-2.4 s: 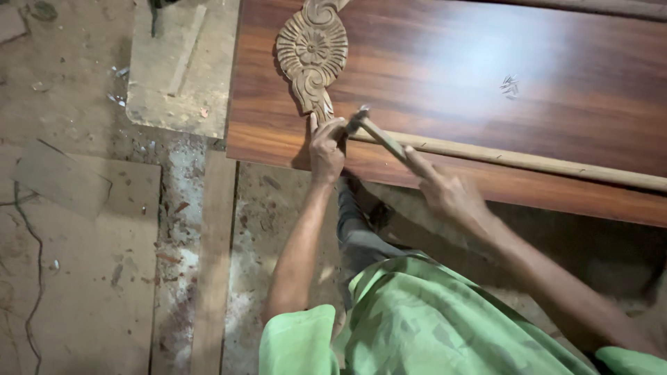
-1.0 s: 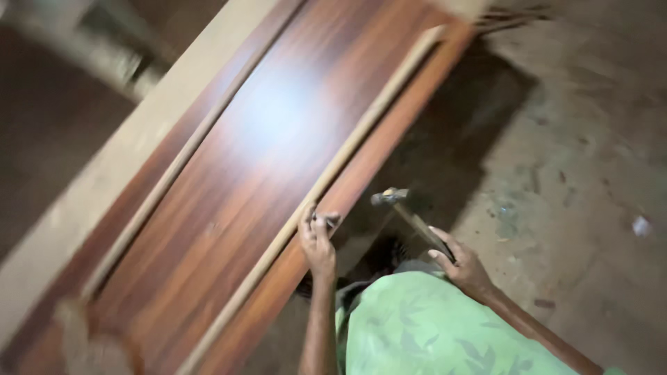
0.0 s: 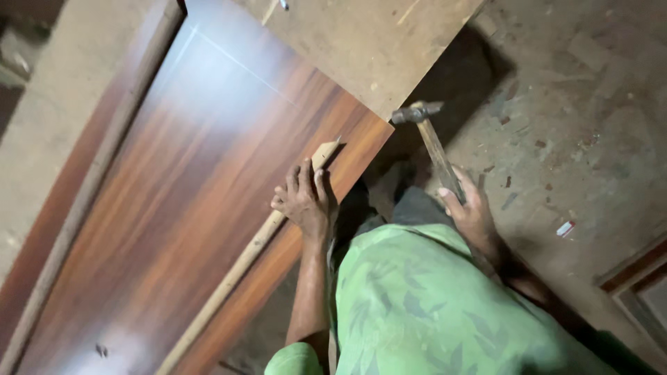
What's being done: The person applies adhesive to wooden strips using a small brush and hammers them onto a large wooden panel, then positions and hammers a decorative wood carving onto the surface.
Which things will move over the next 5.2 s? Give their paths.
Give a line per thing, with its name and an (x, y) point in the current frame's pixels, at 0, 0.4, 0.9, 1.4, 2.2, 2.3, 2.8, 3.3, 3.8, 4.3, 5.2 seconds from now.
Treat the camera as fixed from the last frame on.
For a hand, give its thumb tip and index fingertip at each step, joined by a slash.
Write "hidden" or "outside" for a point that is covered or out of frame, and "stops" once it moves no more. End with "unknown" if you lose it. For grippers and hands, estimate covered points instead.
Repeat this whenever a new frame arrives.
hammer with wooden handle: (438, 156) (435, 136) (440, 129) (368, 146) (421, 130) (364, 139) (378, 134) (396, 145) (380, 133) (392, 142) (429, 116)
left hand: (320, 171)/(307, 159) (315, 173)/(301, 166) (314, 172)/(301, 165) (314, 163)/(300, 155) (311, 160)/(297, 152) (310, 160)/(297, 151) (312, 160)/(298, 152) (319, 166)/(305, 159) (324, 171)/(309, 163) (323, 171)/(307, 162) (344, 208)/(335, 198)
right hand: (441, 192)/(445, 168) (452, 166)/(450, 143) (461, 157)/(456, 134) (406, 156)/(378, 139) (417, 140)/(400, 132) (409, 143)/(383, 132) (412, 143)/(388, 123) (414, 141)/(385, 141) (398, 130)/(364, 136) (406, 144)/(372, 144) (439, 120)/(421, 101)

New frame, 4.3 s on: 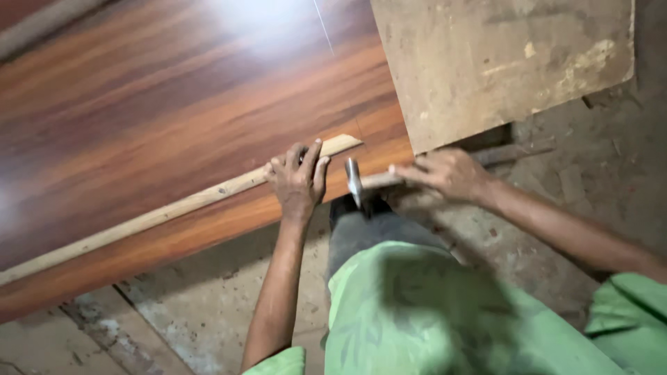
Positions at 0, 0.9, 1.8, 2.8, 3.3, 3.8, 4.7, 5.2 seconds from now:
hammer with wooden handle: (406, 175) (452, 173) (449, 185) (440, 158) (425, 158) (403, 161) (418, 166) (427, 146)
small metal nail punch: hidden (329, 206) (327, 131) (335, 129) (335, 130) (337, 125) (327, 146) (331, 152)
left hand: (327, 161)/(318, 143) (326, 208)/(322, 193) (330, 134)/(327, 131) (337, 132)/(334, 131) (335, 134)/(334, 133) (338, 131)/(334, 127) (326, 148)/(322, 143) (332, 152)/(326, 148)
right hand: (416, 184)/(389, 167) (457, 183)/(454, 156) (446, 217)/(452, 197) (463, 195)/(463, 182) (452, 194)/(457, 166) (423, 193)/(417, 160) (427, 179)/(417, 153) (423, 155)/(405, 136)

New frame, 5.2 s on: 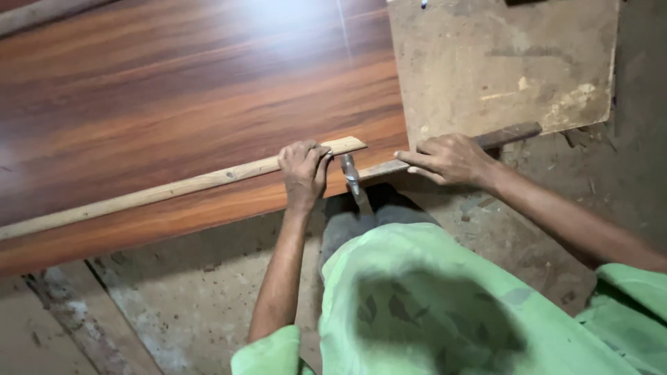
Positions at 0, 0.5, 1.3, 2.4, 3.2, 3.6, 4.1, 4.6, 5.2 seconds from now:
hammer with wooden handle: (417, 160) (410, 168) (353, 148) outside outside outside outside outside outside
small metal nail punch: (329, 155) (327, 155) (278, 161) hidden outside outside stops
left hand: (330, 156)/(325, 150) (329, 157)/(323, 150) (269, 164)/(269, 154) outside outside outside outside outside outside
right hand: (413, 168)/(398, 149) (415, 175)/(406, 159) (363, 169)/(359, 138) outside outside outside outside outside outside

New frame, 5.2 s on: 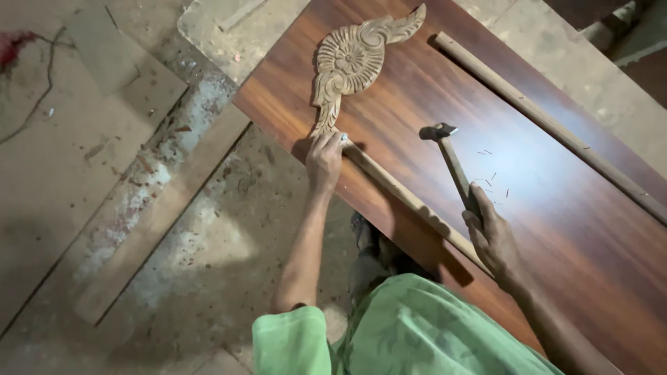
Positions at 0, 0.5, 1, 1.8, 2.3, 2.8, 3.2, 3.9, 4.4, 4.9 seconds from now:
hammer with wooden handle: (461, 182) (446, 189) (428, 191) (434, 181) (438, 202) (432, 196) (402, 205) (381, 204) (384, 207) (376, 185)
small metal nail punch: (343, 138) (337, 141) (349, 145) (344, 143) (337, 136) (330, 129) hidden hidden hidden hidden
left hand: (342, 140)/(340, 132) (342, 138)/(338, 134) (343, 142)/(341, 135) (342, 143)/(340, 138) (377, 124)/(389, 119) (327, 132)/(333, 125) (326, 161)/(338, 143) (325, 160)/(336, 147) (325, 157)/(334, 145) (325, 160)/(329, 146)
right hand: (464, 215)/(473, 185) (453, 223)/(459, 195) (437, 220)/(441, 196) (429, 196)/(434, 175) (371, 176)/(367, 158) (405, 193)/(413, 171) (391, 209)/(398, 185) (369, 197)/(363, 173) (370, 196)/(368, 171) (368, 180)/(366, 156)

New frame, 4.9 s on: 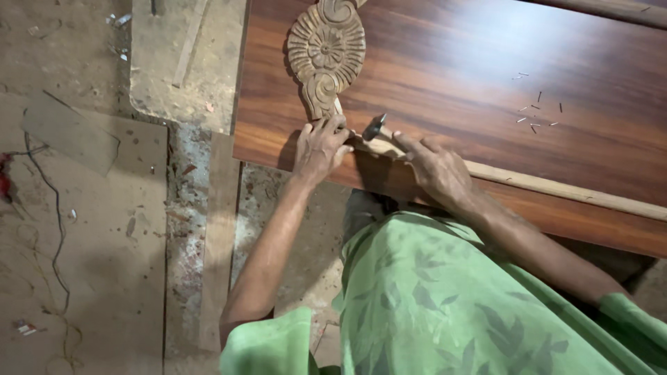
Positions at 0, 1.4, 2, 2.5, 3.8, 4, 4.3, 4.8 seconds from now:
hammer with wooden handle: (422, 158) (450, 173) (488, 160) (486, 146) (484, 147) (480, 158) (405, 180) (473, 148)
small metal nail punch: hidden hidden (313, 161) (290, 79) (286, 41) (294, 49) (226, 28) (231, 40)
left hand: (352, 152)/(349, 136) (348, 149)/(349, 128) (313, 159)/(312, 144) (288, 79)/(293, 69) (285, 49)/(290, 33) (289, 52)/(297, 33) (231, 33)/(229, 17) (219, 48)/(214, 31)
right hand: (411, 156)/(397, 132) (429, 169)/(420, 149) (469, 156)/(471, 131) (457, 138)/(455, 114) (434, 146)/(440, 126) (449, 148)/(452, 126) (400, 191)/(389, 166) (420, 134)/(424, 119)

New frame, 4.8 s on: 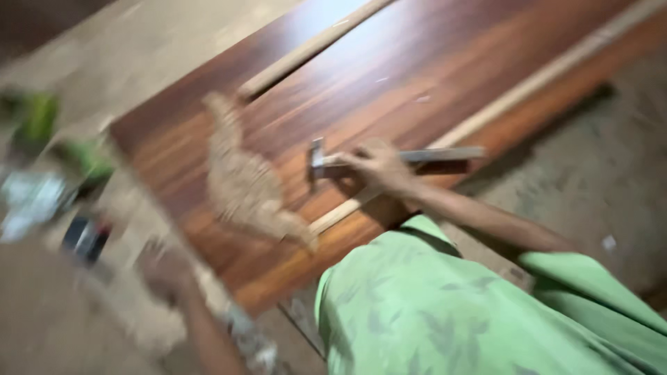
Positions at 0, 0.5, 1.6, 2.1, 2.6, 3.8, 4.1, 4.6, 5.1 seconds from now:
hammer with wooden handle: (391, 158) (386, 157) (386, 157) (393, 153) (381, 210) (382, 233) (377, 237) (373, 231) (398, 227)
small metal nail punch: (168, 240) (181, 248) stops
small thin nail: hidden hidden (334, 239) (317, 213) (317, 211) (319, 212) hidden hidden hidden
left hand: (164, 245)/(151, 239) (251, 205)/(248, 193) (343, 229)/(342, 219) (318, 214)/(319, 212) (318, 214)/(318, 211) (319, 221)/(313, 210) stops
right hand: (350, 170)/(343, 160) (406, 118)/(406, 112) (389, 190)/(385, 174) (393, 157)/(390, 139) (401, 222)/(392, 195) (407, 241)/(391, 217) (405, 242)/(390, 220) (408, 243)/(392, 222) (408, 239)/(399, 223)

